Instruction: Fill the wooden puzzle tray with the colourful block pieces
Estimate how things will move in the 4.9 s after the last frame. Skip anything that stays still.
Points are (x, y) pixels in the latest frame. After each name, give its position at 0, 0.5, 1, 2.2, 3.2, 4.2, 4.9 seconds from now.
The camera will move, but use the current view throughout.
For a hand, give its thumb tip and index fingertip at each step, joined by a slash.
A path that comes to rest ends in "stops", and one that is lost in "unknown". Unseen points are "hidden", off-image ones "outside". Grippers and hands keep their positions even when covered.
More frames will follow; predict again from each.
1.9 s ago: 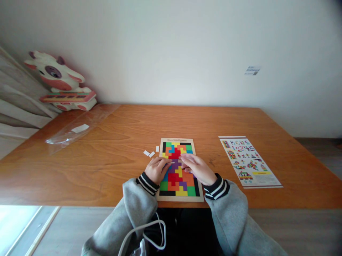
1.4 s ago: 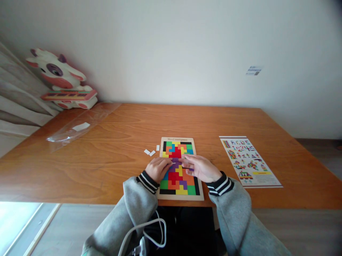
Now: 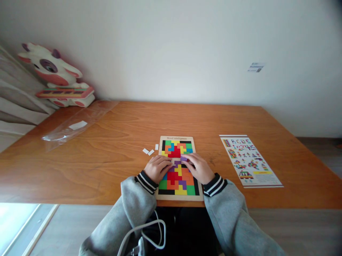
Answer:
small white puzzle block: (151, 152) (151, 152) (151, 152) (151, 152) (150, 155) (153, 156) (178, 159)
left hand: (171, 165)/(172, 165) (171, 165)/(172, 165) (170, 163)/(173, 160) (173, 171)/(178, 163) (152, 155)/(152, 152) (152, 157)/(152, 153) (177, 159)/(177, 157)
right hand: (183, 162)/(179, 157) (184, 161)/(178, 159) (188, 159)/(183, 155) (189, 158)/(185, 157) stops

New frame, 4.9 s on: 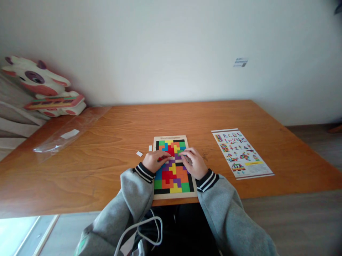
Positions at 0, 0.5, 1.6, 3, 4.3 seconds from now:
left hand: (170, 158)/(171, 156) (169, 165)/(173, 159) (169, 166)/(173, 162) (150, 163)/(154, 154) (148, 159)/(151, 157)
right hand: (183, 156)/(179, 155) (183, 157)/(179, 156) (179, 158)/(178, 155) (188, 165)/(185, 159) (193, 163)/(190, 155)

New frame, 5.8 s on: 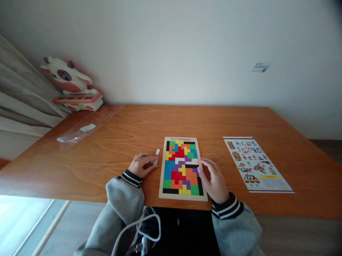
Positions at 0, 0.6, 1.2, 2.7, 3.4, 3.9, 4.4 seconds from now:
small white puzzle block: (156, 162) (152, 161) (153, 159) (171, 167) (183, 157) (184, 163) (185, 164)
left hand: (157, 165)/(158, 157) (153, 163)/(154, 158) (154, 161)/(154, 155) (172, 172)/(174, 164) (185, 163)/(186, 155) (185, 168)/(188, 160) (185, 168)/(189, 160)
right hand: (200, 169)/(199, 161) (200, 169)/(199, 162) (199, 170)/(199, 162) (197, 170)/(197, 159) (192, 165)/(191, 160) (187, 165)/(188, 159) (188, 169)/(190, 159)

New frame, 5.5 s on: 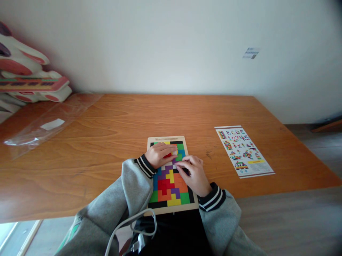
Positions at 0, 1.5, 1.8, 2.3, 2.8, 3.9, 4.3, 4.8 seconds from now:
small white puzzle block: (175, 153) (178, 159) (177, 160) (178, 160) (179, 160) (183, 163) stops
left hand: (177, 157)/(178, 150) (178, 165)/(182, 155) (179, 165)/(181, 156) (178, 164)/(181, 156) (179, 167)/(183, 155) (168, 148)/(171, 143) (150, 157)/(154, 152) (169, 222)/(168, 194)
right hand: (177, 166)/(175, 166) (189, 163)/(188, 161) (185, 168)/(183, 165) (183, 169)/(179, 164) (185, 171)/(179, 161) (189, 173)/(184, 161) (189, 176)/(185, 165) (195, 183)/(192, 173)

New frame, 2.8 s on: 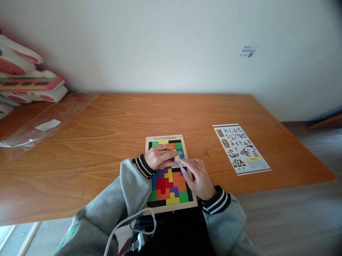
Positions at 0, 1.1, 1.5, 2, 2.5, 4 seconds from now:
wooden puzzle tray: (168, 171) (168, 171) (168, 171) (168, 172) (174, 158) (150, 146)
pile of colourful puzzle blocks: (168, 172) (168, 172) (168, 172) (168, 173) (174, 160) hidden
left hand: (178, 166)/(181, 153) (166, 147)/(169, 142) (149, 156)/(153, 152) (168, 221)/(167, 193) (173, 191)/(176, 177) (171, 168)/(160, 147)
right hand: (183, 169)/(177, 159) (187, 172)/(182, 160) (188, 174)/(183, 163) (193, 181)/(191, 172) (208, 177)/(197, 169) (175, 166)/(178, 155)

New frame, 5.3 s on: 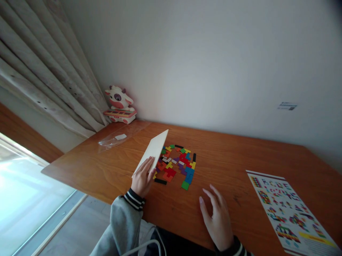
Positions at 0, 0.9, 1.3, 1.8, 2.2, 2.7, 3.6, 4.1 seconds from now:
wooden puzzle tray: (152, 153) (225, 148) (226, 176) (222, 179) (204, 174) (205, 174) (225, 177) (209, 172)
pile of colourful puzzle blocks: (175, 165) (175, 165) (175, 165) (175, 165) (170, 162) stops
left hand: (152, 168)/(153, 158) (158, 182)/(161, 174) (164, 182)/(161, 170) stops
right hand: (200, 200)/(203, 191) (229, 175)/(226, 171) (220, 196)/(216, 172) (200, 185)/(203, 176) (186, 184)/(188, 174) (186, 184)/(192, 174) (211, 189)/(214, 175) (187, 183)/(191, 176)

